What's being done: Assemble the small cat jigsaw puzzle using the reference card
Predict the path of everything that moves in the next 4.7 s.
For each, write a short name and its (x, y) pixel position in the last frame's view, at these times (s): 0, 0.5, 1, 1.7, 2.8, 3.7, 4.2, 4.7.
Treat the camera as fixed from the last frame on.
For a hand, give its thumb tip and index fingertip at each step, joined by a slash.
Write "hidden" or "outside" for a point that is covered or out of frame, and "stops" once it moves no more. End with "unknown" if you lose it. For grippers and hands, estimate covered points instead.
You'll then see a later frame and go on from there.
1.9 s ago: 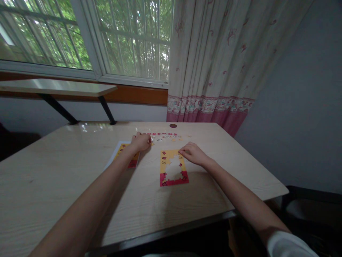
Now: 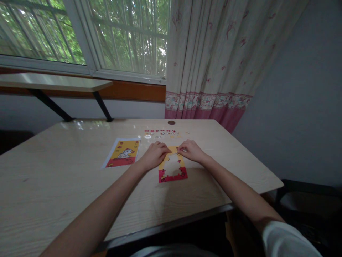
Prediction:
left hand: (166, 153)/(171, 153) (168, 155)/(173, 154) (161, 150)/(165, 149) stops

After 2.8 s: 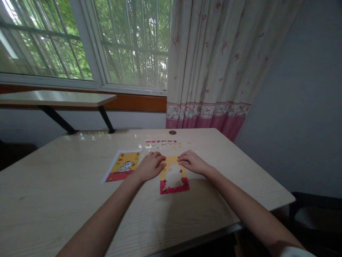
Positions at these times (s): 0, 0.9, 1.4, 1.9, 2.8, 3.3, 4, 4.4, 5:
yellow puzzle piece with dark marking: (180, 144) (180, 144) (180, 144) (180, 144) (180, 144) (188, 150) (174, 158) (173, 155) (174, 163)
left hand: (165, 163)/(165, 159) (162, 163)/(164, 159) (162, 163)/(164, 159) (162, 163)/(165, 160) (163, 164)/(165, 160) (163, 163)/(165, 160) (174, 160)/(175, 163) (168, 157)/(167, 161) (162, 161)/(165, 162)
right hand: (180, 163)/(177, 162) (179, 163)/(177, 162) (179, 163)/(177, 162) (180, 164)/(178, 162) (185, 152)/(182, 150) (188, 154)/(188, 154) (175, 156)/(178, 156) (177, 156)/(175, 156) (177, 163)/(176, 164)

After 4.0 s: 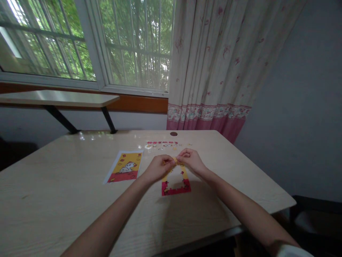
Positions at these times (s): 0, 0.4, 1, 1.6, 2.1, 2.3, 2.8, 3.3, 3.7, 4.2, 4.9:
yellow puzzle piece with dark marking: (176, 159) (175, 157) (176, 165) stops
left hand: (175, 162)/(176, 165) (170, 158)/(169, 162) (163, 162)/(166, 164) (164, 168)/(172, 168) (168, 169)/(170, 171) (169, 169)/(170, 171) (165, 168)/(171, 169) (170, 168)/(176, 167) (170, 169)/(177, 167) (162, 163)/(167, 162) (159, 162)/(166, 161)
right hand: (176, 158)/(180, 157) (178, 158)/(176, 157) (178, 165)/(177, 165) (178, 167)/(177, 167) (178, 168)/(177, 169) (178, 169)/(177, 170) (182, 167)/(178, 163) (184, 165)/(180, 159) (183, 165)/(180, 159) (183, 158)/(180, 153) (177, 153)/(178, 149)

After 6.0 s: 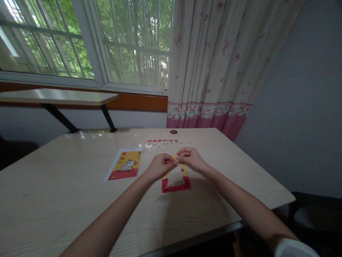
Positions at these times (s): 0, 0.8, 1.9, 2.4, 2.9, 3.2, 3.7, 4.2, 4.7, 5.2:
left hand: (177, 163)/(177, 164) (172, 158)/(173, 158) (171, 166)/(177, 164) (171, 166)/(178, 165) (164, 159)/(167, 157) (166, 161)/(166, 157) (166, 162)/(166, 157) (167, 164)/(166, 157) (169, 165)/(166, 158) (172, 165)/(165, 158)
right hand: (176, 158)/(177, 155) (180, 158)/(179, 154) (180, 165)/(180, 163) (180, 166)/(180, 166) (178, 164)/(177, 159) stops

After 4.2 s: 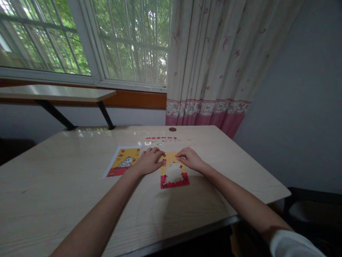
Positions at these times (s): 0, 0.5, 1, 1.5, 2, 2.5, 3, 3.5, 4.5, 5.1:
white cat-face puzzle piece: (163, 141) (163, 141) (163, 141) (163, 141) (163, 141) (164, 142) (164, 142) (174, 152) (175, 152) (174, 164)
left hand: (166, 161)/(164, 155) (168, 162)/(165, 155) (171, 162)/(164, 156) (166, 161)/(164, 155) (160, 157)/(164, 154) (161, 157)/(164, 154) (161, 158)/(164, 154) (171, 154)/(172, 155) (166, 153)/(166, 156) (164, 159)/(164, 157)
right hand: (178, 159)/(176, 158) (177, 159)/(176, 158) (175, 160)/(176, 158) (177, 160)/(176, 158) (171, 147)/(169, 147) (165, 143)/(165, 142) (168, 143)/(165, 141) (176, 154)/(175, 151) (176, 156)/(176, 152) (175, 167)/(174, 162)

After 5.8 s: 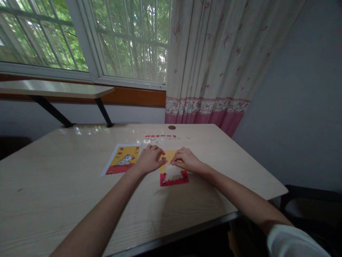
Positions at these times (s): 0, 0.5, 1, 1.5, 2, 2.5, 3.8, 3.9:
white and yellow puzzle piece: (146, 141) (146, 141) (146, 141) (146, 141) (146, 141) (146, 141) (172, 152) (174, 154)
left hand: (166, 160)/(164, 155) (164, 158)/(164, 154) (162, 157)/(163, 154) (162, 157)/(163, 154) (162, 157)/(163, 154) (154, 151)/(156, 151) (167, 153)/(169, 153) (171, 154)/(172, 155)
right hand: (172, 164)/(172, 163) (181, 156)/(179, 153) (181, 156)/(179, 153) (181, 155)/(179, 153) (180, 156)/(179, 152) (182, 152)/(180, 150) (175, 152)/(175, 151) (176, 153)/(176, 152)

